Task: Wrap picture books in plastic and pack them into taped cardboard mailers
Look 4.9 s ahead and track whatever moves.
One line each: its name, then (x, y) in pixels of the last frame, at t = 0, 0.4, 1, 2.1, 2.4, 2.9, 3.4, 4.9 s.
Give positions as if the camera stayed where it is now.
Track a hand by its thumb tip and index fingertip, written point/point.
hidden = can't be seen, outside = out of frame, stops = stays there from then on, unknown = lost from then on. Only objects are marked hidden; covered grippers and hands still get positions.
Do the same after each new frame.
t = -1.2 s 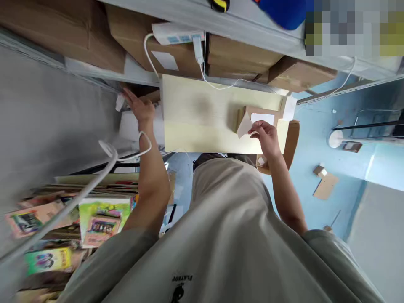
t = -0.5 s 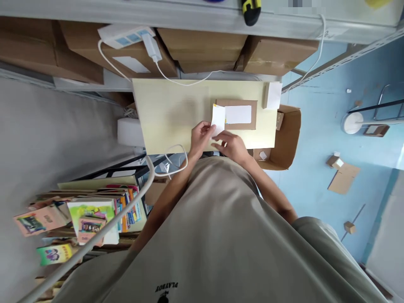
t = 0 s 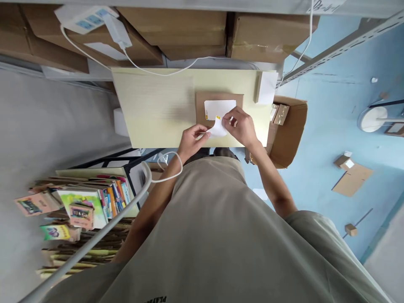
white adhesive label: (218, 128) (209, 134) (218, 113) (220, 110) (220, 109) (218, 107) (218, 107) (223, 106)
left hand: (211, 133)/(207, 132) (209, 128)/(205, 121) (205, 114)/(203, 117) (207, 110)/(206, 112) (207, 110)/(206, 111) (207, 111)/(208, 113) (207, 111)/(208, 112) (203, 112)/(207, 113)
right hand: (224, 118)/(222, 121) (221, 143)/(218, 146) (232, 107)/(232, 113) (235, 104)/(234, 108) (236, 104)/(236, 105) (213, 113)/(225, 98) (211, 113)/(217, 96) (207, 123)/(213, 107)

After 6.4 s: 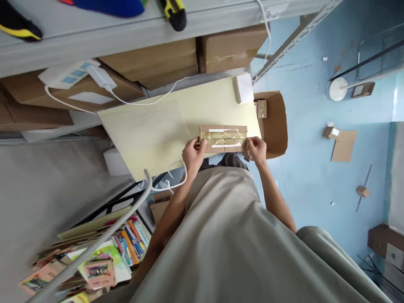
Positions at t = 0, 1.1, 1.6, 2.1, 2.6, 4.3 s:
taped brown cardboard mailer: (223, 139) (266, 126) (251, 117) (262, 114) hidden hidden
left hand: (204, 139)/(204, 138) (259, 131)/(258, 123) (248, 125)/(246, 124) (266, 130)/(269, 129) (242, 132)/(244, 131) (114, 253)/(102, 246)
right hand: (247, 137)/(246, 141) (261, 139)/(261, 141) unknown

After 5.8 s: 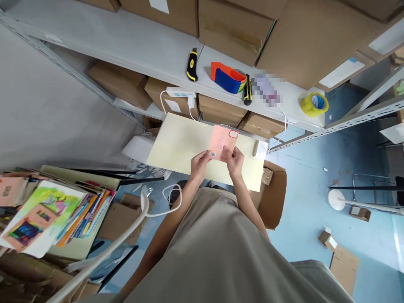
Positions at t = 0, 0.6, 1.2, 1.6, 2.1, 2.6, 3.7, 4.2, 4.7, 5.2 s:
small pink picture book: (223, 143) (213, 127) (193, 125) (187, 123) (180, 121) (198, 131) (203, 136) (201, 135) (213, 140) (181, 145)
left hand: (212, 149)/(212, 151) (211, 144)/(210, 140) (181, 128)/(187, 131) (183, 138)/(183, 131) (174, 129)/(179, 129) (187, 130)/(189, 124) (194, 133)/(194, 138) (190, 131)/(196, 133) (211, 150)/(219, 149) (174, 144)/(176, 144)
right hand: (225, 145)/(225, 151) (213, 133)/(211, 138) (201, 129)/(208, 126) (187, 125)/(191, 133) (185, 126)/(194, 126) (201, 133)/(204, 132) (210, 138)/(212, 144) (208, 139)/(212, 140) (196, 150)/(195, 149) (183, 148)/(188, 147)

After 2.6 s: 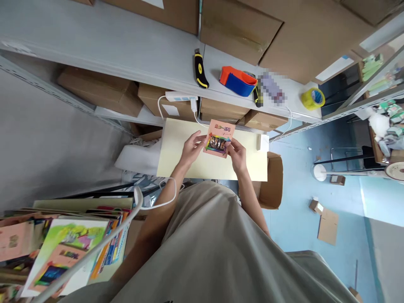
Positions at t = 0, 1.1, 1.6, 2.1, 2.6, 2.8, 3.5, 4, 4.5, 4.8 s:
small pink picture book: (219, 139) (225, 143) (223, 143) (231, 144) (193, 152) (183, 139) (176, 131) stops
translucent plastic wrapping sheet: hidden hidden hidden hidden (196, 140) (196, 140) (196, 140) (195, 149) (193, 160) (195, 164)
left hand: (208, 140)/(204, 131) (217, 142)/(214, 145) (216, 142)/(217, 141) (234, 155)/(241, 153) (186, 151)/(186, 151) (176, 142)/(175, 140) (168, 139)/(170, 132) (173, 149)/(174, 143) (178, 164)/(179, 158) (166, 159)/(164, 154)
right hand: (226, 142)/(224, 139) (234, 145)/(232, 148) (232, 146)/(230, 144) (212, 155)/(210, 154) (197, 154)/(199, 152) (186, 144)/(188, 141) (179, 134)/(181, 133) (183, 132)/(187, 131) (183, 138)/(185, 137) (222, 163)/(227, 165)

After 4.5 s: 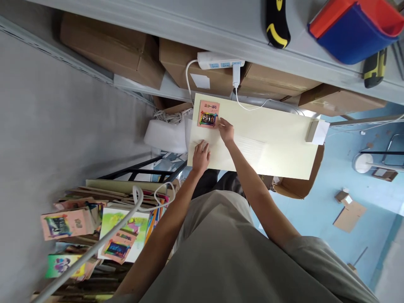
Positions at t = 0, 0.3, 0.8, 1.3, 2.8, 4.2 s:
small pink picture book: (208, 114) (209, 113) (209, 113) (209, 113) (208, 113) (287, 153)
translucent plastic wrapping sheet: (227, 149) (228, 154) (243, 152) (259, 147) (254, 150) (254, 150)
left hand: (209, 152)/(210, 143) (195, 144)/(193, 138) (208, 148)/(211, 146) (243, 150)/(242, 140) (204, 114)/(202, 114) (280, 153)/(280, 153)
right hand: (216, 120)/(217, 117) (258, 154)/(263, 155) (282, 153)/(282, 154) (306, 155)/(303, 153) (212, 138)/(207, 127) (293, 155)/(290, 154)

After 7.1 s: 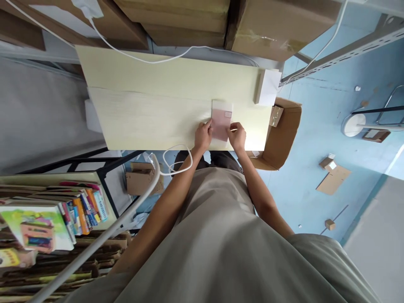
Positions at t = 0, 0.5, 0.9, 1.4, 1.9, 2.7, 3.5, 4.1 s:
small pink picture book: (221, 124) (204, 116) (201, 118) (203, 123) stops
translucent plastic wrapping sheet: (159, 119) (155, 120) (153, 120) (126, 129) (126, 129) (153, 120) (148, 117) (148, 118)
slim yellow and black utility knife: hidden hidden outside outside (217, 81) (199, 121) (199, 115) (193, 148)
left hand: (212, 129)/(214, 120) (197, 121)/(201, 122) (193, 124)/(193, 123) (161, 18)/(176, 14) (192, 102)/(197, 103) (191, 135)/(196, 133) (191, 103)/(191, 106) (192, 101)/(191, 105)
right hand: (227, 127)/(229, 127) (206, 123)/(205, 123) (211, 127)/(210, 123) outside (210, 94)/(220, 75) (193, 127)/(199, 118) (194, 121)/(199, 110) (191, 159)/(193, 146)

